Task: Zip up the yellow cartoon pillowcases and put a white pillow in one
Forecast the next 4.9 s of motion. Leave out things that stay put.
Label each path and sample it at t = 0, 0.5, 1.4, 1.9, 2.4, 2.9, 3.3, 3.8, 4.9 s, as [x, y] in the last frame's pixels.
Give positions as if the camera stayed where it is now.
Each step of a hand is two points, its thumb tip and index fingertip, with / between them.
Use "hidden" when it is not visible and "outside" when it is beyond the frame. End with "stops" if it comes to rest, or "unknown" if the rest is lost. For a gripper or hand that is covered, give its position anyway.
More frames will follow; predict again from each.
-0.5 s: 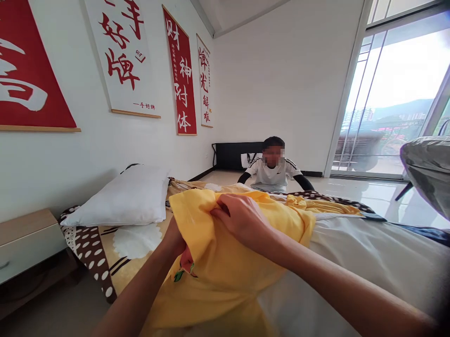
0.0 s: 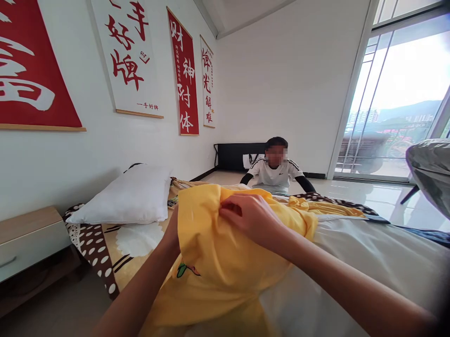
yellow rabbit-print pillowcase: [229, 262] [227, 266] [226, 257] [222, 255] [236, 242] [239, 240] [237, 237] [229, 243] [224, 245]
left hand: [201, 208]/[194, 215] [201, 213]/[191, 219] [205, 230]/[202, 229] [198, 227]/[200, 213] [200, 204]/[201, 204] [203, 219]/[208, 217] [195, 193]/[194, 192] [197, 196]/[193, 202] [169, 219]/[170, 212]
right hand: [221, 208]/[224, 217] [222, 212]/[228, 219] [217, 206]/[219, 211] [237, 205]/[248, 213] [268, 185]/[287, 195] [256, 180]/[267, 191] [268, 176]/[280, 184] [236, 193]/[232, 178] [202, 199]/[208, 203]

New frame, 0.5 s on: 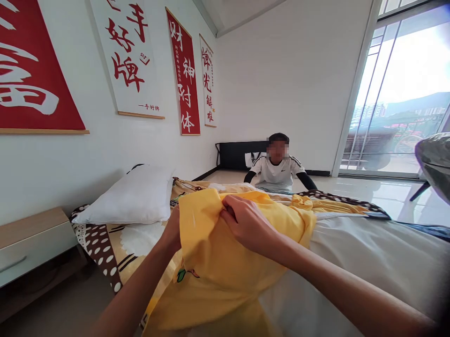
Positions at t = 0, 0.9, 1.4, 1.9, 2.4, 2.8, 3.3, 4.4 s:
yellow rabbit-print pillowcase: [229, 264] [227, 255] [223, 253] [237, 241] [241, 238] [238, 236] [230, 242] [225, 243]
left hand: [202, 213]/[192, 219] [206, 229]/[203, 228] [199, 226]/[201, 212] [201, 203]/[202, 203] [204, 218]/[209, 216] [196, 193]/[195, 191] [198, 195]/[194, 201] [170, 218]/[171, 211]
right hand: [222, 211]/[228, 217] [217, 205]/[220, 210] [238, 204]/[250, 212] [269, 183]/[288, 193] [257, 178]/[268, 189] [268, 174]/[281, 181] [236, 192]/[232, 177] [203, 198]/[209, 202]

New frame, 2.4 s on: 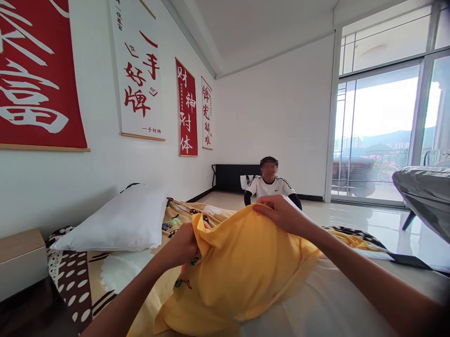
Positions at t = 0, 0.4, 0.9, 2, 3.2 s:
yellow rabbit-print pillowcase: [239, 271] [237, 268] [228, 276] [223, 277] [228, 289]
left hand: [201, 247]/[207, 244] [195, 219]/[194, 217] [196, 222]/[192, 228] [167, 247]/[168, 238] [181, 265]/[165, 264]
right hand: [253, 206]/[264, 217] [264, 203]/[276, 210] [234, 219]/[230, 203] [201, 225]/[207, 229] [277, 235]/[292, 243]

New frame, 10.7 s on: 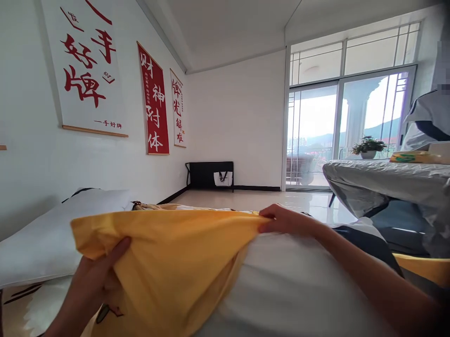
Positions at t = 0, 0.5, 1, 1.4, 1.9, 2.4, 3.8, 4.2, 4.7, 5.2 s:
yellow rabbit-print pillowcase: [165, 271] [138, 257] [150, 247] [164, 234] [159, 248] hidden [143, 308] [155, 289] [155, 280] [162, 277]
white pillow with navy patch: [292, 286] [269, 281] [249, 265] [238, 243] [235, 253] [237, 263] [252, 296] [256, 292] [257, 291] [265, 297]
right hand: [257, 230]/[269, 232] [262, 210]/[264, 214] [246, 226]/[251, 228] [250, 218]/[251, 219] [243, 242]/[239, 233] [236, 290]/[224, 271] outside/[234, 332] [223, 258]/[225, 243] [225, 271]/[214, 255] [228, 270]/[223, 270]

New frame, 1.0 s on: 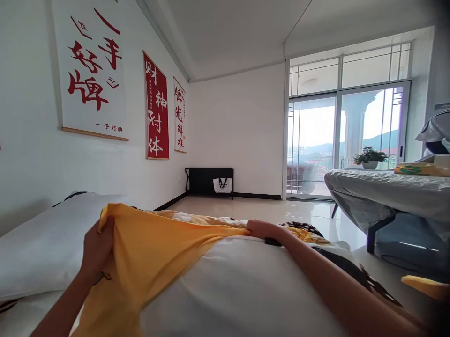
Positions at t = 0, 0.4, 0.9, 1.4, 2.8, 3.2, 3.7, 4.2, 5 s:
yellow rabbit-print pillowcase: [141, 262] [158, 246] [151, 262] hidden [128, 336] [144, 313] [144, 302] [152, 298] [159, 290]
white pillow with navy patch: [253, 290] [239, 258] [234, 267] [237, 281] [255, 324] [260, 319] [262, 321] [271, 328] [280, 329]
left hand: [115, 219]/[114, 229] [155, 214]/[150, 221] [184, 255]/[188, 244] unknown
right hand: [248, 238]/[253, 240] [251, 228]/[253, 230] [243, 256]/[239, 245] [237, 314]/[223, 291] outside [222, 275]/[225, 256] [224, 292]/[212, 271] [228, 290]/[222, 289] [252, 317]/[249, 309]

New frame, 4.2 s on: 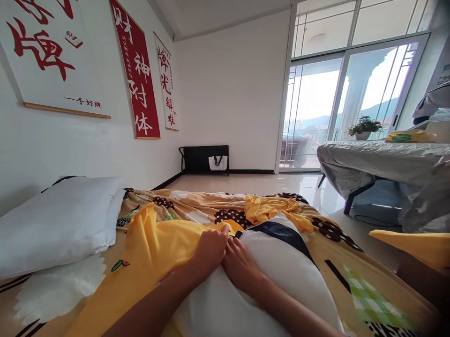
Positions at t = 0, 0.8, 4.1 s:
yellow rabbit-print pillowcase: [151, 267] [157, 260] [232, 220]
white pillow with navy patch: [257, 281] [267, 285] [242, 263]
left hand: [218, 241]/[224, 233] [229, 231]/[234, 222] [185, 250]/[183, 247]
right hand: [221, 255]/[216, 254] [241, 273]/[239, 268] [220, 281]/[225, 280]

